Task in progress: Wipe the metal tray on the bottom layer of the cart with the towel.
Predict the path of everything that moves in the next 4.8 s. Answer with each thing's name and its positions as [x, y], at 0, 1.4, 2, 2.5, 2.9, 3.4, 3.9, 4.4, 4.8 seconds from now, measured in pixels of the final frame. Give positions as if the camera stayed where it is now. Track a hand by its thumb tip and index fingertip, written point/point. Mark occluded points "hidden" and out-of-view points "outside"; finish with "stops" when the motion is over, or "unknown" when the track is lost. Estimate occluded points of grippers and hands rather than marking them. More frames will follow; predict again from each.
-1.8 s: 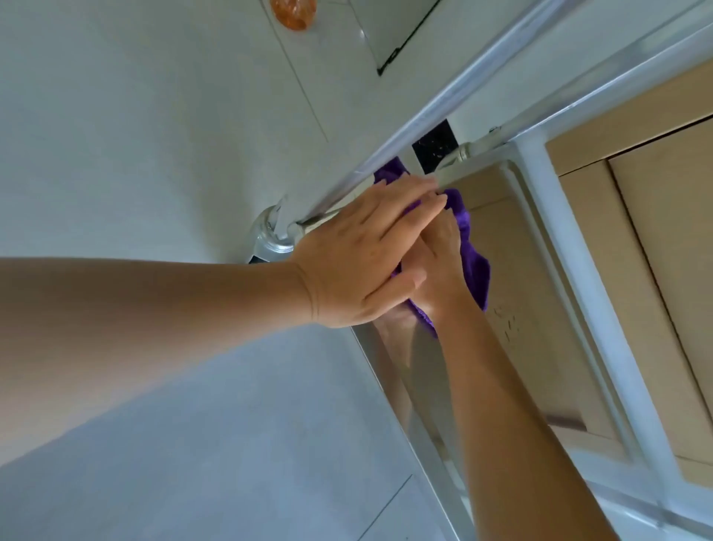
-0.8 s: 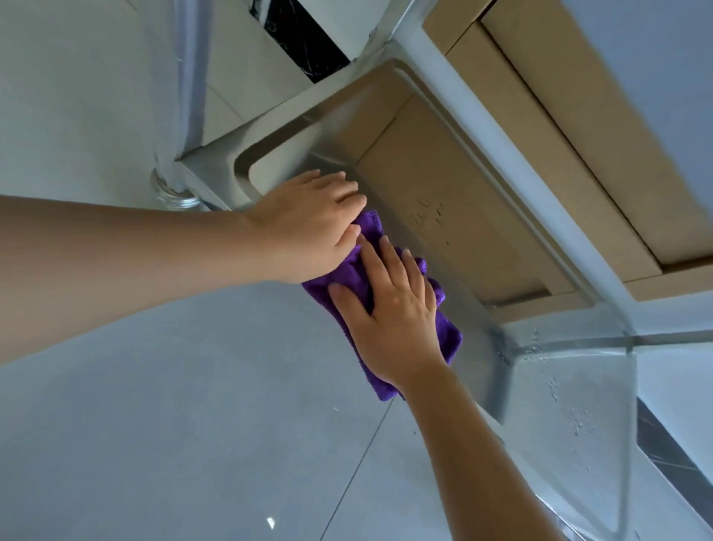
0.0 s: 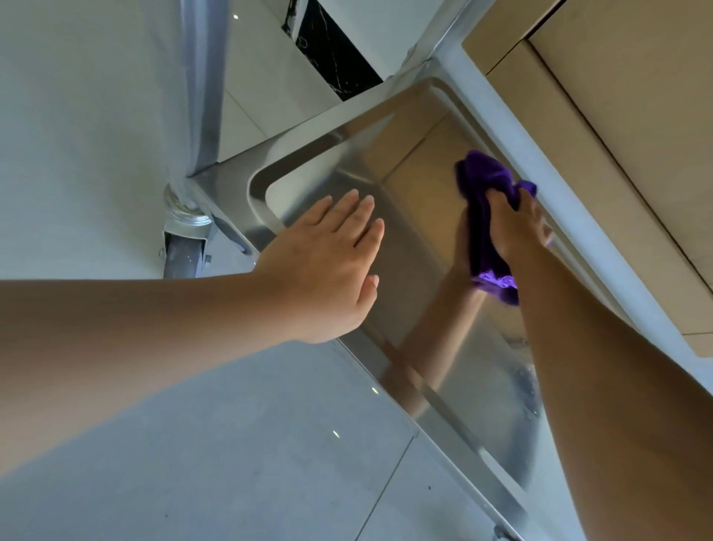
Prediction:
purple towel: [490, 223] [340, 325] [457, 468] [493, 488] [518, 363] [537, 312] [503, 460] [561, 534] [580, 405]
left hand: [382, 260]/[385, 199] [338, 224]/[355, 224] [339, 281]/[318, 266] [495, 386]/[477, 353] [499, 382]/[487, 333] [489, 390]/[481, 338] [510, 400]/[461, 356] [497, 397]/[465, 356] [563, 419]/[562, 364]
right hand: [492, 191]/[518, 188] [291, 302]/[323, 260] [440, 466]/[474, 413] [484, 472]/[486, 395] [513, 326]/[528, 293] [548, 293]/[591, 284] [473, 440]/[511, 383] outside/[565, 475] [576, 384]/[597, 360]

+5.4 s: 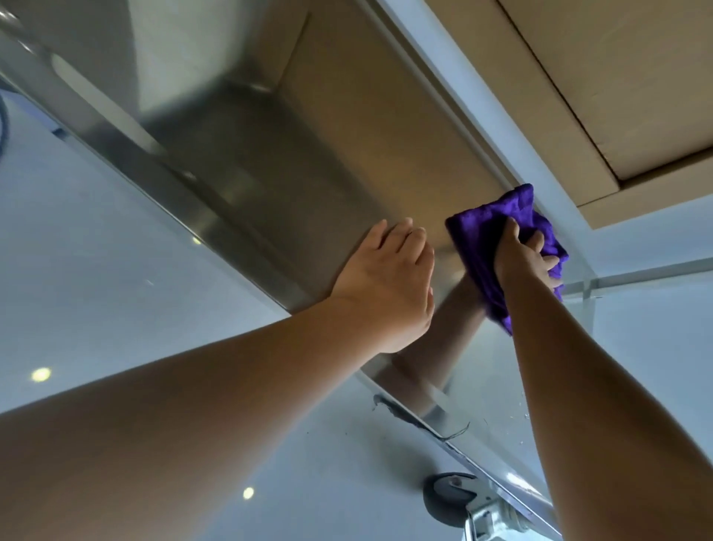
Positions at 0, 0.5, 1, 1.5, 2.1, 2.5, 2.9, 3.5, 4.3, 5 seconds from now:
purple towel: [501, 248] [474, 328] [453, 432] [456, 469] [479, 412] [505, 354] [547, 335] [542, 389] [425, 450] [260, 127]
left hand: [435, 274]/[434, 221] [442, 291]/[426, 240] [420, 299]/[420, 249] [387, 282]/[375, 245] [464, 362]/[460, 300] [474, 369]/[464, 298] [475, 376]/[469, 299] [474, 384]/[469, 306] [436, 351]/[420, 351] [74, 58]/[103, 0]
right hand: [515, 219]/[537, 232] [474, 303]/[509, 296] [451, 454]/[486, 409] [445, 483]/[492, 432] [485, 367]/[520, 344] [522, 314]/[529, 294] [577, 317]/[572, 306] [571, 366]/[586, 376] [426, 434]/[471, 404] [249, 61]/[305, 71]

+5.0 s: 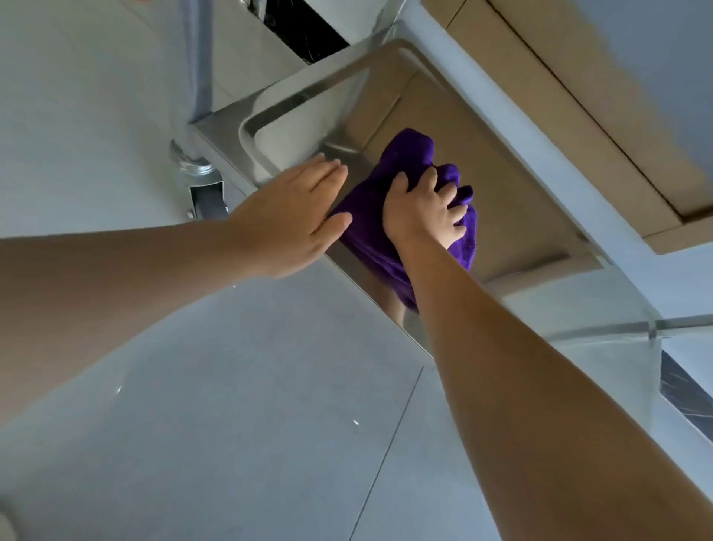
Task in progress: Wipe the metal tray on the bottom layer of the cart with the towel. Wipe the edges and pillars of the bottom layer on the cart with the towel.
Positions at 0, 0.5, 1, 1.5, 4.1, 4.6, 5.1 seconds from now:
purple towel: [403, 212] [414, 278] [566, 422] [518, 424] outside [220, 22] [228, 169]
left hand: [349, 210]/[339, 162] [384, 244]/[372, 210] [481, 359]/[498, 314] [493, 349]/[474, 291] outside outside/[171, 12] [223, 187]/[227, 168]
right hand: [405, 174]/[433, 169] [389, 247]/[405, 208] [577, 397]/[596, 383] [473, 423]/[514, 394] unknown

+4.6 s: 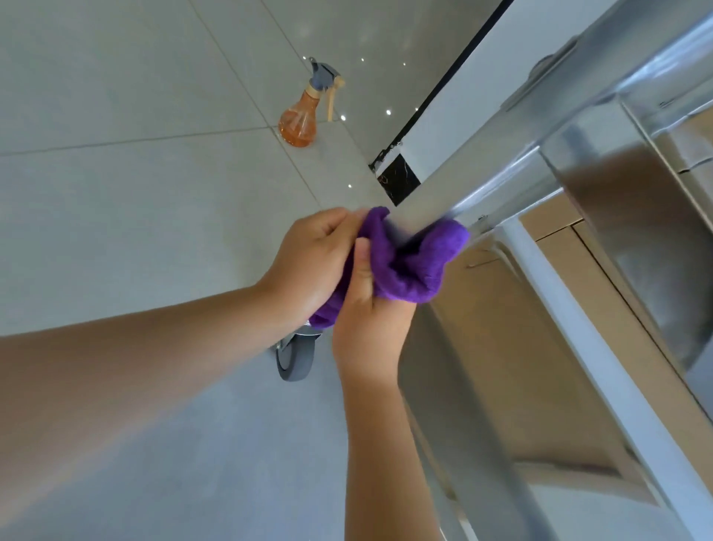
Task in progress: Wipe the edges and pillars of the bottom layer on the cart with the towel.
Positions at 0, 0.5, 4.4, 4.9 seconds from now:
purple towel: [392, 262] [339, 340] hidden outside
left hand: [361, 213]/[361, 253] [334, 365]/[336, 336] outside outside

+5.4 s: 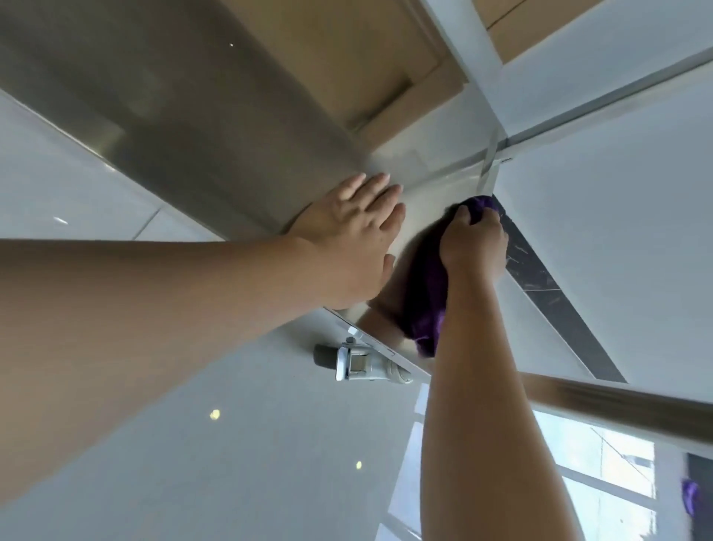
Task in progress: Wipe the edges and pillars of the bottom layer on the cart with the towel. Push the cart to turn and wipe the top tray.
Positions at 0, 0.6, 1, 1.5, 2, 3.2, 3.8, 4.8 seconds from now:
purple towel: [440, 273] [464, 245] [418, 261] [172, 49] hidden hidden hidden hidden
three-tier metal cart: [301, 123] [301, 123] [301, 123] [301, 123] [301, 123] [301, 123] outside outside
left hand: [397, 245]/[407, 184] [408, 253]/[417, 192] [386, 237]/[407, 221] outside unknown
right hand: [471, 207]/[476, 215] [482, 187]/[482, 188] [433, 197]/[428, 217] outside unknown

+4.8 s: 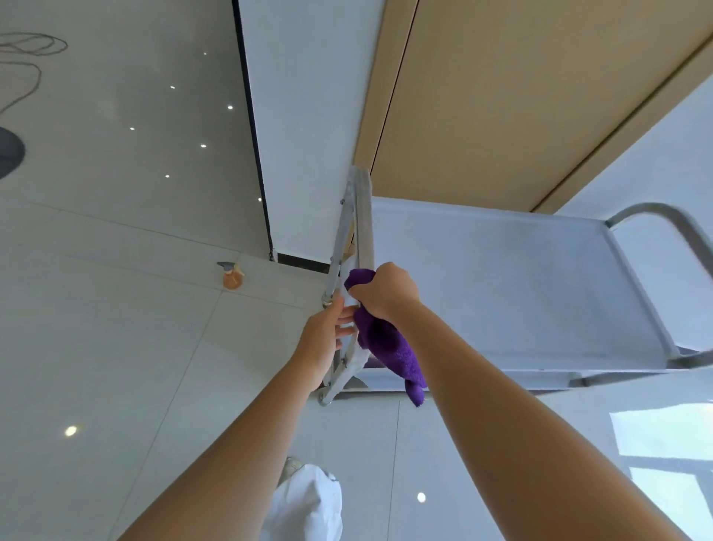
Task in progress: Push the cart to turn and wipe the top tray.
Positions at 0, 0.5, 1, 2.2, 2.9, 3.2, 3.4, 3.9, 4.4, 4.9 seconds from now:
purple towel: [384, 337] [492, 518] outside outside outside outside [690, 537] [710, 540] [698, 518] [642, 463]
three-tier metal cart: [496, 296] [571, 424] outside outside outside outside outside outside outside [643, 421]
left hand: [339, 295]/[366, 309] [441, 451]/[459, 472] outside/[569, 536] outside [696, 318]/[701, 303] [682, 311]/[702, 291] [674, 302]/[709, 282] [631, 294]/[680, 273] [540, 313]/[571, 275] [500, 383]/[497, 343]
right hand: [360, 288]/[374, 292] [459, 455]/[476, 460] outside outside [627, 442]/[665, 457] [602, 438]/[658, 445] [601, 443]/[657, 446] [607, 466]/[653, 444] [594, 459]/[612, 431] [545, 450]/[555, 405]

